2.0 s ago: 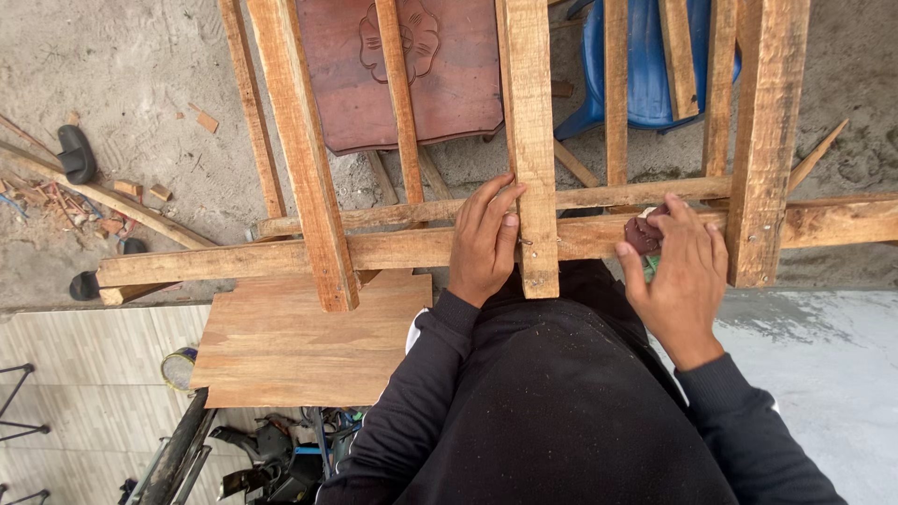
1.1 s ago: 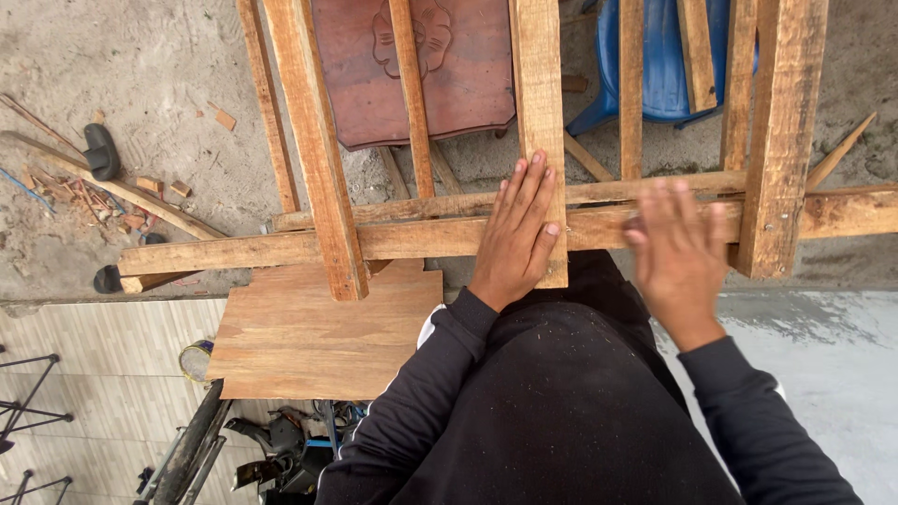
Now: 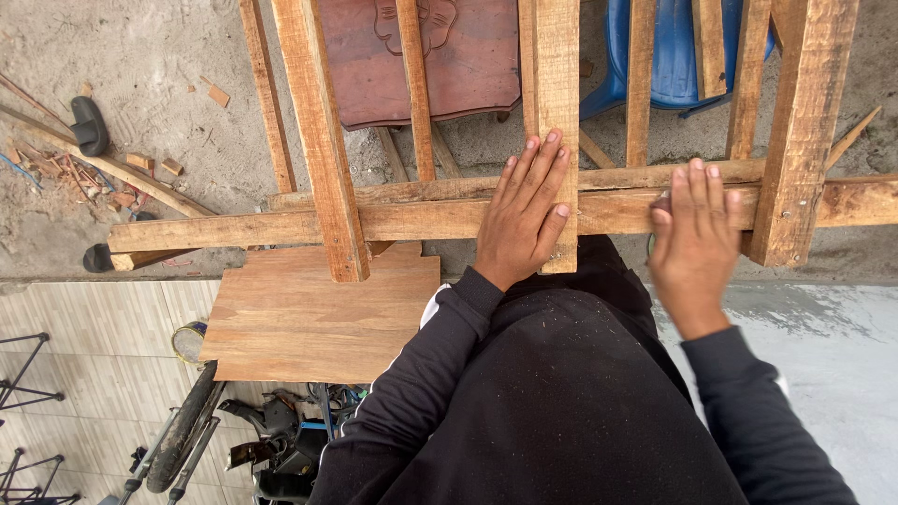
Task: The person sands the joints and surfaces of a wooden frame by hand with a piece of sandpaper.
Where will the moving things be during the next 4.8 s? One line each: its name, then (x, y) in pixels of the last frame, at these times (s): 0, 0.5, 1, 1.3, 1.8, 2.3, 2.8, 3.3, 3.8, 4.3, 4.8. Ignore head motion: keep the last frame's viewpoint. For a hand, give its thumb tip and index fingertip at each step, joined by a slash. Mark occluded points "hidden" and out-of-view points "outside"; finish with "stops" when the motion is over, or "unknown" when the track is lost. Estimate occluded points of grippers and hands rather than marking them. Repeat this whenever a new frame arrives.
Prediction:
piece of reddish-brown sandpaper: (659, 206) (617, 203) (574, 200) (575, 152) hidden hidden hidden (572, 171) (564, 186) hidden hidden
left hand: (565, 204)/(565, 150) (515, 197)/(509, 151) (510, 189)/(507, 155) (517, 190)/(517, 160) (563, 214)/(527, 178) (560, 214)/(527, 187) (562, 210)/(527, 186) (537, 193)/(519, 145) (492, 185)/(489, 176) (489, 183)/(490, 180) (488, 187)/(487, 192)
right hand: (662, 204)/(679, 163) (594, 238)/(591, 193) (558, 199)/(577, 191) (556, 162)/(574, 169) (539, 158)/(568, 165) (546, 80)/(573, 97) (538, 80)/(558, 98) (562, 164)/(576, 164) (554, 179)/(579, 194) (535, 231)/(564, 244) (538, 215)/(565, 227)

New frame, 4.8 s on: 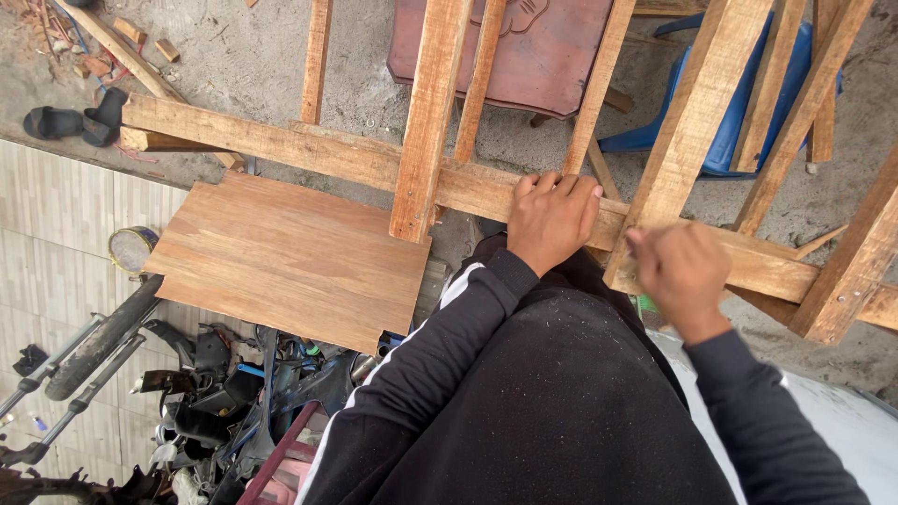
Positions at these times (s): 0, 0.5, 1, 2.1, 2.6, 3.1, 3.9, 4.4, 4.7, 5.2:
piece of reddish-brown sandpaper: hidden hidden (734, 192) (683, 175) (710, 131) (720, 74) (715, 108) (665, 187) (681, 141) (659, 211)
left hand: (595, 190)/(586, 194) (602, 180)/(596, 179) (685, 199)/(678, 144) (627, 181)/(619, 181) (629, 176)/(623, 177) (623, 182)/(616, 182) stops
right hand: (625, 232)/(647, 252) (650, 193)/(673, 216) (715, 188)/(728, 184) (678, 174)/(705, 188) (701, 93)/(715, 90) (722, 99)/(727, 54) (702, 106)/(716, 117) (669, 183)/(690, 198) (681, 150)/(694, 168) (658, 204)/(669, 213)

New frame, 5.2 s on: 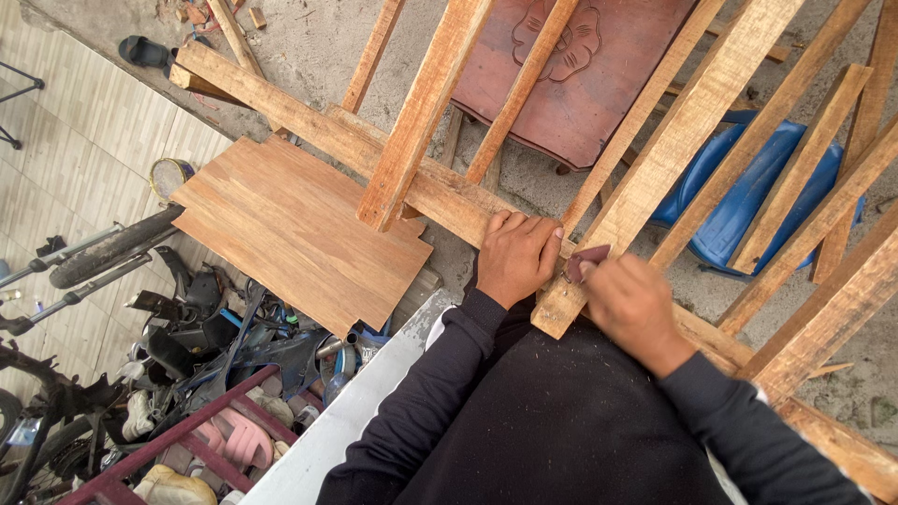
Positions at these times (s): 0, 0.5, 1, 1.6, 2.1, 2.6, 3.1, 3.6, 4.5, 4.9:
piece of reddish-brown sandpaper: (585, 261) (615, 221) (602, 257) (569, 269) (539, 245) (526, 236) (514, 216) (509, 205) (498, 204) (494, 204)
left hand: (559, 227)/(556, 229) (560, 226)/(557, 230) (556, 231)/(557, 226) (503, 227)/(504, 223) (503, 226)/(504, 223) (420, 157)/(426, 131) (425, 137)/(439, 94) (427, 129)/(446, 99) (438, 118)/(455, 97) (434, 121)/(453, 97)
right hand: (584, 254)/(594, 266) (609, 225)/(632, 246) (594, 270)/(598, 284) (575, 270)/(580, 286) (537, 245)/(544, 253) (526, 247)/(534, 242) (517, 221)/(524, 216) (496, 200)/(515, 204) (510, 192)/(512, 206) (491, 204)/(498, 210)

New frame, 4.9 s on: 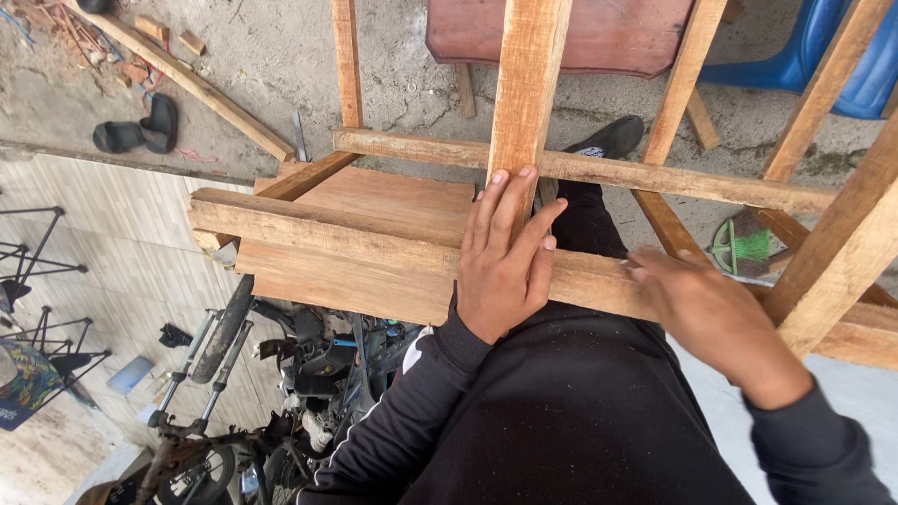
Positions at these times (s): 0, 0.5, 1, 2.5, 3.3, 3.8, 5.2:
piece of reddish-brown sandpaper: (631, 267) (626, 272) (649, 256) (635, 262) (638, 280) (640, 282) (619, 274)
left hand: (545, 239)/(559, 203) (544, 247)/(560, 214) (541, 247)/(557, 214) (559, 262)/(568, 247) (561, 261)/(570, 244) (559, 261)/(570, 242) (549, 261)/(568, 243)
right hand: (635, 280)/(634, 264) (619, 286)/(606, 254) (630, 282)/(632, 273) (621, 279)/(634, 240) (644, 280)/(646, 246) (647, 281)/(656, 248) (605, 295)/(611, 255)

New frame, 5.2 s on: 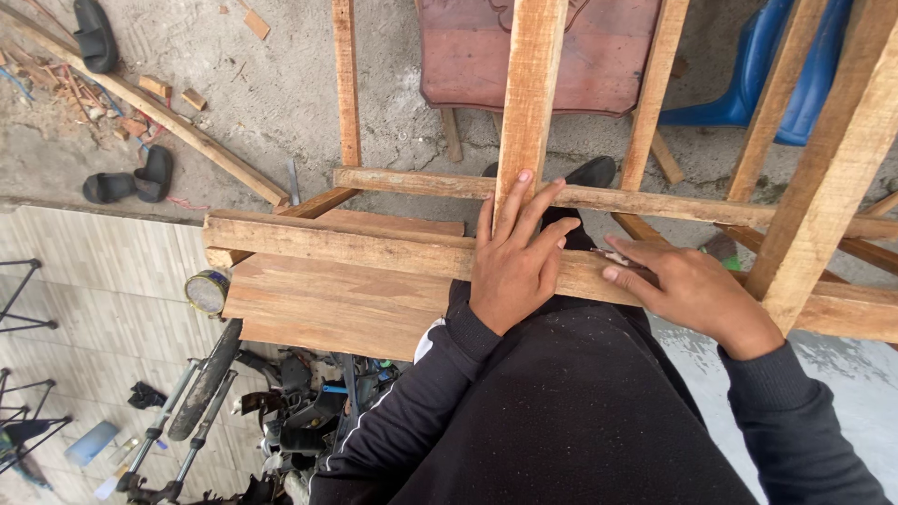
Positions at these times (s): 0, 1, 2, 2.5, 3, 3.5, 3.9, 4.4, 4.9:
piece of reddish-brown sandpaper: (617, 258) (567, 255) (626, 257) hidden hidden hidden hidden hidden hidden
left hand: (556, 243)/(573, 226) (542, 235)/(568, 203) (537, 230)/(565, 200) (543, 227)/(571, 199) stops
right hand: (608, 275)/(608, 244) (570, 279)/(575, 245) (607, 310)/(619, 246) (555, 324)/(559, 244) (541, 329)/(533, 255) (546, 312)/(542, 252) (561, 321)/(569, 240) (568, 332)/(556, 254) (550, 325)/(536, 253)

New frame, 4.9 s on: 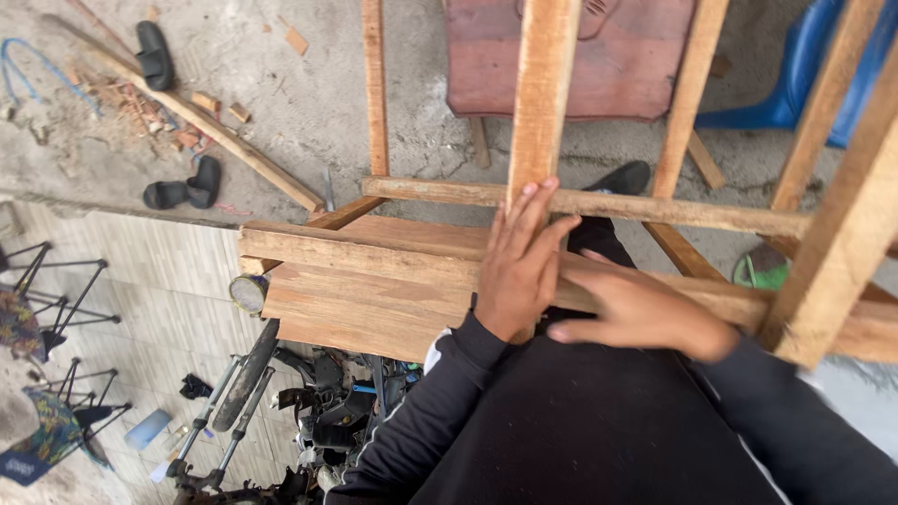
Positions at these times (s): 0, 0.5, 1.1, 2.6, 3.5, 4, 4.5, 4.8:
piece of reddish-brown sandpaper: hidden hidden hidden (672, 277) (637, 268) (632, 271) (648, 272) hidden
right hand: (558, 340)/(547, 266) (607, 338)/(612, 260) (566, 331)/(562, 264) (643, 329)/(700, 304) (622, 320)/(630, 267) (618, 330)/(623, 263) (641, 337)/(639, 258) (568, 319)/(572, 255)

